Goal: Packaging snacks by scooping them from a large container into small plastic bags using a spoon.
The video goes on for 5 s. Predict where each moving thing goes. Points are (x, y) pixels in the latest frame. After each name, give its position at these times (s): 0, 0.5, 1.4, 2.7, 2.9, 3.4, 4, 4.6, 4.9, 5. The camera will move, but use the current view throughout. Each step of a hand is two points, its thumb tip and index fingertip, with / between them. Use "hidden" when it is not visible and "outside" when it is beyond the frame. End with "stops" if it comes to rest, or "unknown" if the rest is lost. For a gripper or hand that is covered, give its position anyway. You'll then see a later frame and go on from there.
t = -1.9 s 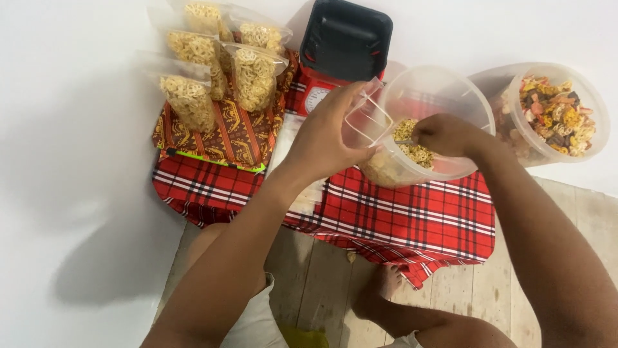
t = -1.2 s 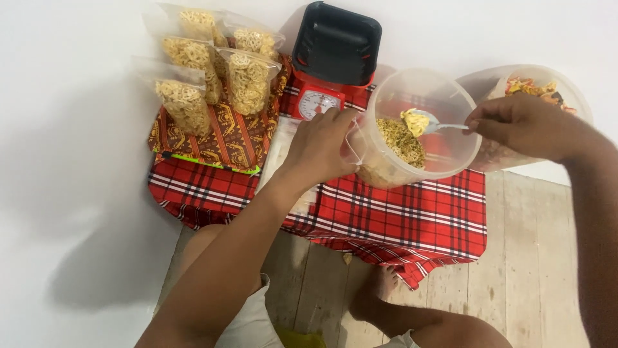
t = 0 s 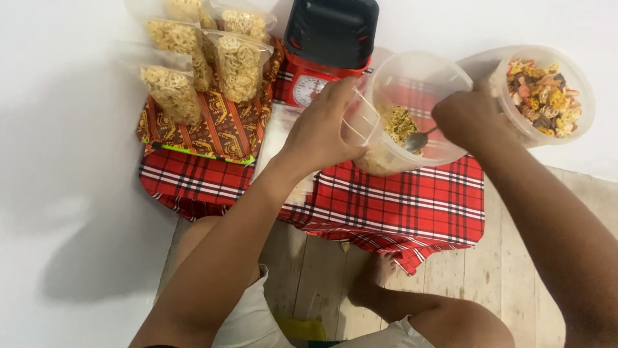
metal spoon: (423, 137) (417, 144) (427, 142) (416, 141) (419, 144) (424, 142) (420, 140) (420, 139) (412, 135) (406, 134)
small clear zip bag: (358, 120) (357, 121) (355, 134) (355, 124) (357, 124) (355, 124) stops
left hand: (366, 151)/(360, 79) (363, 153)/(359, 83) (353, 162)/(358, 99) (359, 150)/(357, 92) (360, 151)/(359, 93) (359, 153)/(357, 93) (354, 152)/(356, 96) (357, 159)/(358, 94) stops
right hand: (456, 117)/(446, 120) (432, 132)/(425, 134) (461, 128)/(453, 132) (439, 135)/(434, 127) (438, 135)/(429, 136) (438, 128)/(428, 134) (447, 120)/(444, 129) (438, 126)/(438, 134) (442, 121)/(436, 131) (440, 120)/(432, 129)

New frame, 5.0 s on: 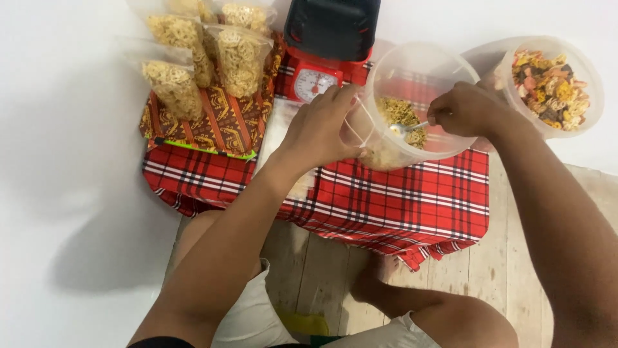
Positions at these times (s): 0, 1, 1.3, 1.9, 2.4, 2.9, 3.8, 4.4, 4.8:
metal spoon: (409, 129) (407, 128) (413, 114) (417, 117) (413, 120) (417, 118) (418, 132) (428, 95) (449, 79)
small clear zip bag: (356, 123) (384, 143) (380, 140) (355, 101) (356, 98) (357, 100) (360, 105) (366, 128) (361, 111)
left hand: (361, 153)/(359, 87) (396, 174)/(374, 110) (396, 164)/(373, 105) (367, 132)/(343, 60) (372, 130)/(345, 65) (371, 131)/(345, 68) (367, 138)/(352, 70) (365, 154)/(360, 92) (361, 144)/(353, 72)
right hand: (444, 114)/(436, 124) (451, 126)/(445, 116) (494, 125)/(469, 109) (449, 113)/(443, 117) (434, 117)/(426, 119) (451, 112)/(443, 119) (453, 123)/(443, 128) (486, 81)/(481, 79) (501, 73)/(497, 58)

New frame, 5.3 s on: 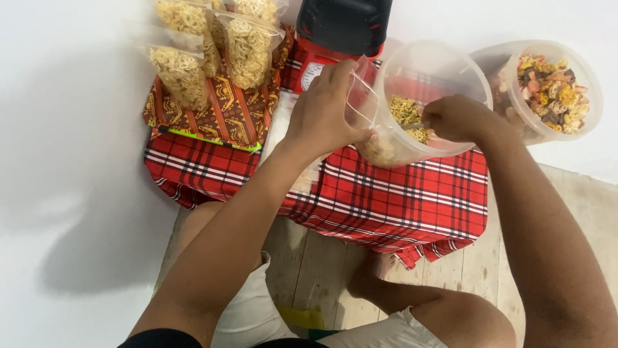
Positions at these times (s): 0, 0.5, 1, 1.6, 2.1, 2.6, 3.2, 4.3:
metal spoon: (415, 127) (420, 131) (422, 139) (425, 131) (441, 99) (455, 77) (409, 129) (438, 99)
small clear zip bag: (361, 100) (360, 103) (362, 104) (362, 116) (364, 122) (364, 116) (362, 107) (363, 116)
left hand: (366, 136)/(357, 64) (365, 137)/(357, 66) (366, 136)/(357, 66) (362, 149)/(358, 82) (361, 152)/(363, 86) (363, 149)/(360, 77) (367, 138)/(359, 71) (363, 151)/(358, 83)
right hand: (431, 120)/(427, 129) (435, 126)/(432, 133) (439, 127)/(435, 134) (464, 119)/(452, 126) (487, 91)/(483, 90) (526, 46)/(533, 72) (426, 125)/(418, 126) (476, 97)/(468, 96)

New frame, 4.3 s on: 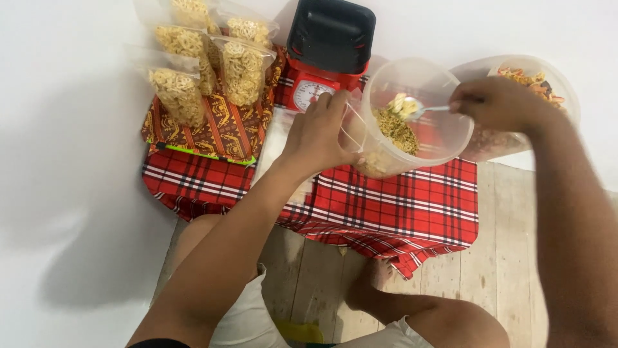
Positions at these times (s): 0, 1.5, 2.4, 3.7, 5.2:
metal spoon: (425, 109) (376, 184) (377, 175) (370, 189) (387, 184)
small clear zip bag: (352, 128) (362, 179) (365, 172) (361, 180) (369, 177)
left hand: (354, 160)/(347, 97) (341, 175)/(338, 175) (348, 170)/(347, 164) (355, 205)/(358, 169) (339, 189)/(344, 174)
right hand: (460, 106)/(454, 106) (397, 178)/(399, 185) (398, 167)/(398, 174) (391, 181)/(393, 189) (408, 186)/(408, 185)

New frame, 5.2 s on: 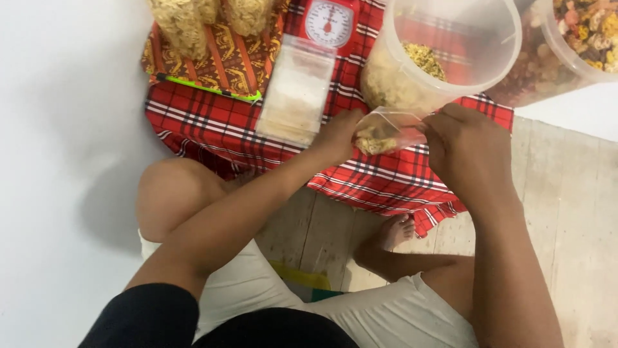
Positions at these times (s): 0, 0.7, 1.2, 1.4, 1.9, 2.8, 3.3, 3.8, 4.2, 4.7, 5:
metal spoon: (406, 128) (389, 134) (399, 132) (388, 134) (399, 132) (389, 131) (385, 131) (400, 129) (393, 137) (387, 133) (385, 124)
left hand: (352, 144)/(359, 126) (353, 137)/(354, 131) (354, 135)/(357, 129) (354, 137)/(356, 129) (348, 139)/(355, 123) (352, 139)/(354, 126) (353, 138)/(357, 134) (351, 138)/(357, 132) (352, 138)/(356, 131) (353, 132)/(362, 127) (394, 164)/(345, 109)
right hand: (430, 130)/(431, 128) (409, 139)/(409, 143) (430, 140)/(422, 130) (416, 141)/(409, 136) (434, 136)/(429, 128) (416, 137)/(411, 132) (408, 132)/(406, 138) (434, 139)/(425, 125) (422, 136)/(420, 132) (413, 136)/(413, 143) (414, 123)/(418, 131)

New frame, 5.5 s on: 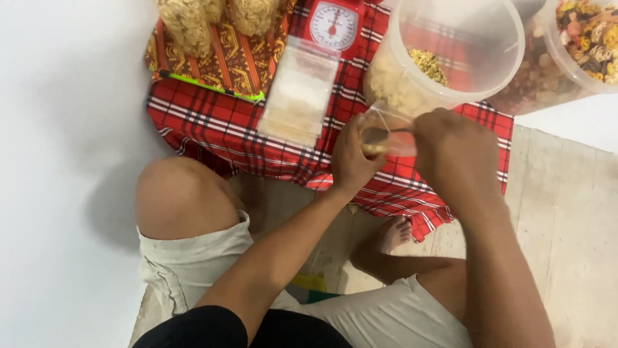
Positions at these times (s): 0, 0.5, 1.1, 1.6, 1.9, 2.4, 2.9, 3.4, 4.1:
metal spoon: (388, 132) (402, 129) (400, 134) (518, 42) (455, 63) (440, 85) (447, 89) (443, 84) (443, 73)
small clear zip bag: (386, 132) (390, 129) (397, 122) (375, 19) (361, 5) outside outside stops
left hand: (383, 154)/(362, 114) (394, 155)/(360, 103) (421, 146)/(384, 90) (391, 64)/outside (384, 45)/outside (384, 35)/outside (382, 40)/outside (384, 40)/outside (389, 45)/outside
right hand: (423, 134)/(421, 133) (429, 132)/(429, 142) (429, 135)/(424, 139) (567, 63)/(567, 38) (483, 54)/(488, 60) (478, 79)/(488, 87) (476, 80)/(483, 88) (480, 79)/(483, 87) (485, 74)/(481, 76)

